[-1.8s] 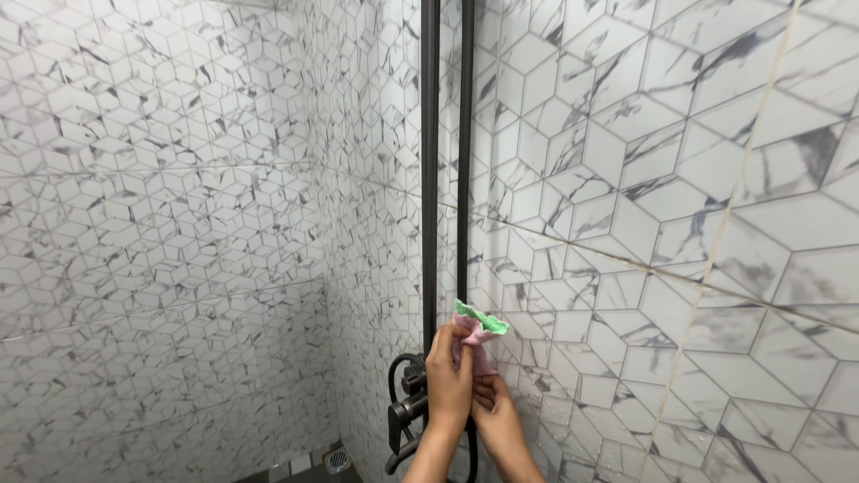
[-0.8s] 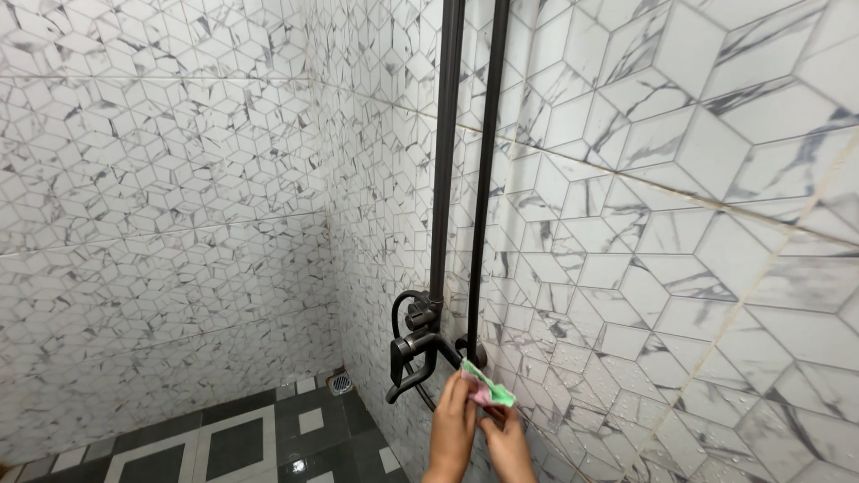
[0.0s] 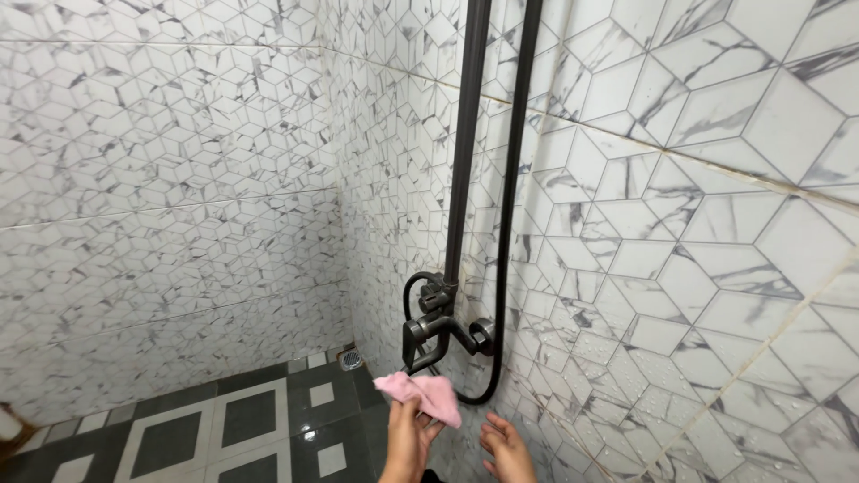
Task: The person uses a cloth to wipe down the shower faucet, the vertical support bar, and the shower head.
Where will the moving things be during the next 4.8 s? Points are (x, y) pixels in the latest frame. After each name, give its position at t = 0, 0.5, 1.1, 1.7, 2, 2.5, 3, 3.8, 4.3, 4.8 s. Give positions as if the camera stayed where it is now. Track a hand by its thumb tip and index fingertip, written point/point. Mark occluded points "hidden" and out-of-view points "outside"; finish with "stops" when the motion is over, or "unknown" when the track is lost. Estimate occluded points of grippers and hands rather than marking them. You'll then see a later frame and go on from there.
pink and green cloth: (421, 396) (436, 410) (460, 324) (456, 326) (499, 328) (562, 2) (523, 264) outside outside outside
left hand: (415, 393)/(411, 382) (411, 404)/(417, 387) (423, 413)/(425, 401) (420, 393)/(420, 383) (427, 385)/(428, 374) (549, 232)/(525, 219) (516, 293)/(494, 241) outside outside outside
right hand: (484, 431)/(489, 415) (477, 417)/(464, 412) (470, 334)/(465, 328) (466, 338)/(457, 330) (503, 340)/(494, 323) (558, 50)/(574, 18) (522, 274)/(531, 256) outside outside outside

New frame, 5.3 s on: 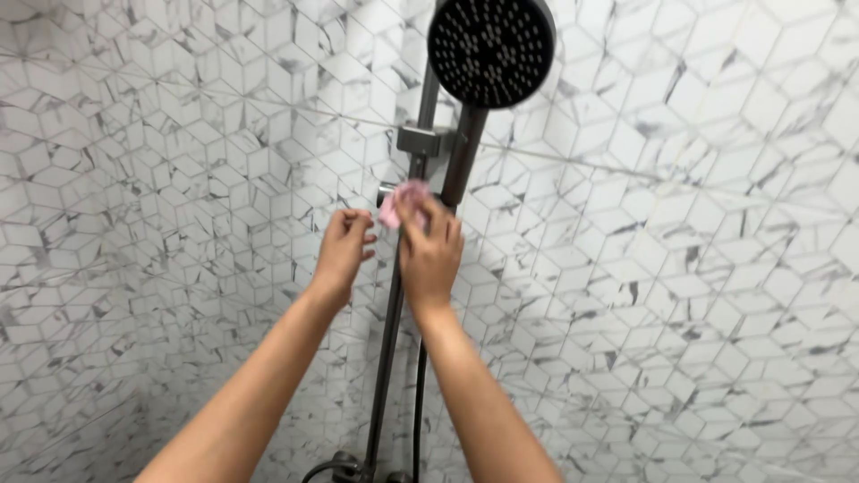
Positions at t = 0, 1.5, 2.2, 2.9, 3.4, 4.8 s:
pink and green cloth: (404, 205) (434, 242) (390, 258) (391, 256) (385, 236) (406, 167)
left hand: (365, 214)/(367, 217) (416, 261)/(382, 188) (371, 227)/(392, 205) (364, 222)/(391, 208) (349, 217)/(379, 202) (404, 166)/(414, 163)
right hand: (405, 226)/(399, 199) (434, 257)/(439, 227) (380, 268)/(389, 250) (392, 270)/(395, 251) (391, 246)/(389, 224) (416, 243)/(410, 239)

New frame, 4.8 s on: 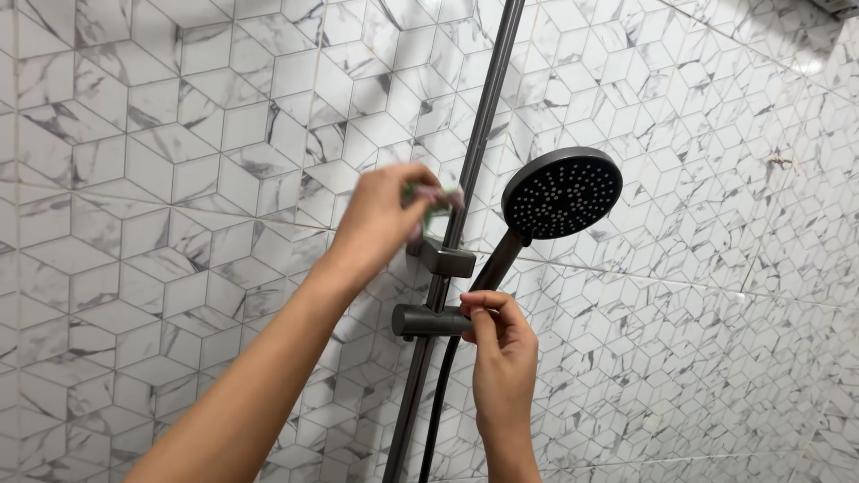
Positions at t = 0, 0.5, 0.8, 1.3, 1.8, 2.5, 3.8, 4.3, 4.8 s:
pink and green cloth: (432, 205) (434, 249) (468, 304) (441, 229) (450, 239) (430, 336) (379, 320) (367, 327) (356, 364)
left hand: (434, 205)/(442, 200) (426, 229)/(435, 226) (478, 286)/(481, 277) (428, 288)/(384, 258) (437, 276)/(390, 244) (358, 305)/(347, 293) (301, 355)/(307, 351) (300, 360)/(306, 354) (293, 363)/(297, 358)
right hand: (477, 304)/(460, 300) (500, 307)/(484, 302) (495, 306)/(485, 279) (462, 223)/(453, 210) (475, 228)/(453, 227) (431, 332)/(437, 310) (387, 310)/(390, 299) (379, 311)/(382, 300) (366, 356)/(363, 338)

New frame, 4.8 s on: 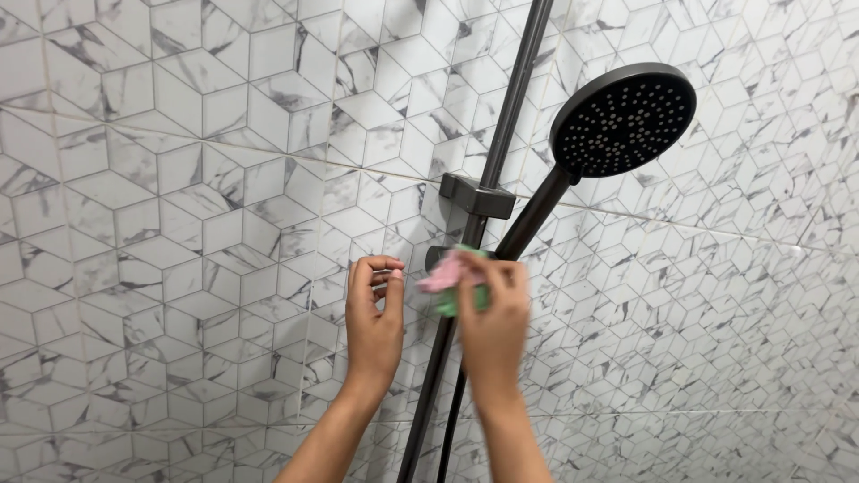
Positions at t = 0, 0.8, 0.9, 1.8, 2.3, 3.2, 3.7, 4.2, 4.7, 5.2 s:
pink and green cloth: (454, 279) (514, 292) (542, 280) (527, 280) (484, 232) (419, 238) (432, 226) (491, 188) (467, 185) (493, 181)
left hand: (399, 274)/(401, 270) (416, 282)/(417, 279) (427, 285)/(426, 279) (468, 249)/(460, 239) (469, 263)/(462, 239) (423, 230)/(421, 227) (432, 223)/(431, 203) (485, 185)/(504, 165) (471, 193)/(488, 172) (477, 171)/(500, 153)
right hand: (464, 272)/(460, 257) (532, 285)/(534, 266) (553, 275)/(556, 255) (542, 248)/(520, 247) (482, 233)/(477, 221) (505, 281)/(491, 270) (516, 265)/(513, 254) (525, 235)/(521, 230) (519, 250)/(553, 234) (509, 213)/(526, 190)

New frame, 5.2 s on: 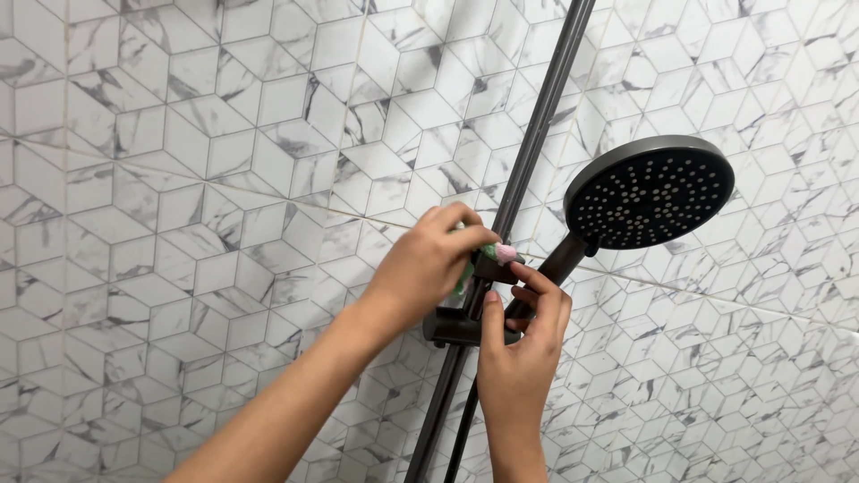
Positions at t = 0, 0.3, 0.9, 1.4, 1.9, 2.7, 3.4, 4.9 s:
pink and green cloth: (478, 256) (505, 197) (519, 186) (581, 71) (575, 160) (610, 111) (543, 151) (421, 291)
left hand: (462, 244)/(486, 228) (509, 192)/(522, 179) (517, 180)/(538, 167) (575, 64)/(587, 54) (549, 171)/(564, 164) (586, 119)/(599, 114) (539, 156)/(550, 140) (435, 288)/(444, 277)
right hand: (492, 293)/(512, 269) (500, 292)/(508, 274) (478, 273)/(512, 231) (478, 271)/(503, 229) (486, 278)/(511, 237) (494, 261)/(528, 223) (508, 236)/(532, 202) (493, 347)/(499, 330)

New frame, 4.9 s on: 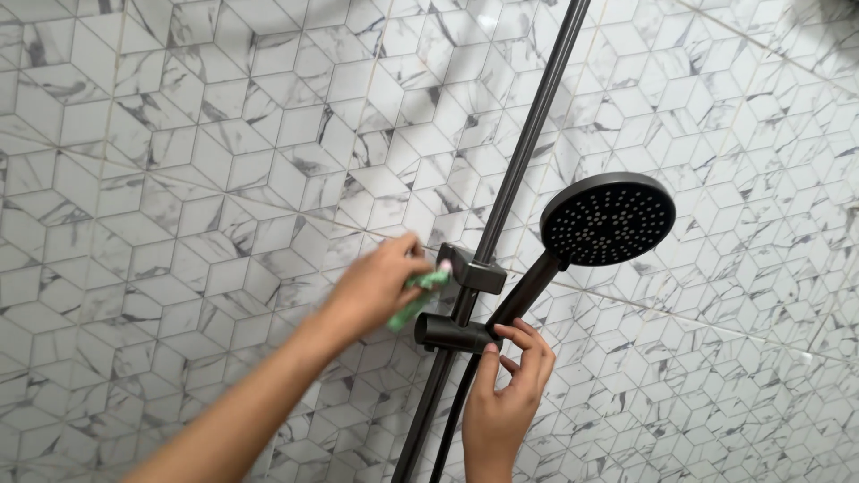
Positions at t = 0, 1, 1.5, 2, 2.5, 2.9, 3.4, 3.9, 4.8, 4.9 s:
pink and green cloth: (420, 291) (411, 378) (399, 408) (388, 404) (359, 427) (383, 422) (395, 402) (428, 371) (432, 355) (415, 380)
left hand: (434, 289)/(442, 278) (399, 386)/(399, 375) (387, 402)/(385, 395) (375, 399)/(378, 392) (348, 424)/(351, 411) (375, 414)/(373, 406) (384, 396)/(380, 391) (409, 380)/(409, 373) (378, 385)/(384, 377) (371, 395)/(378, 387)
right hand: (492, 346)/(497, 329) (416, 383)/(422, 370) (430, 473)/(428, 470) unknown

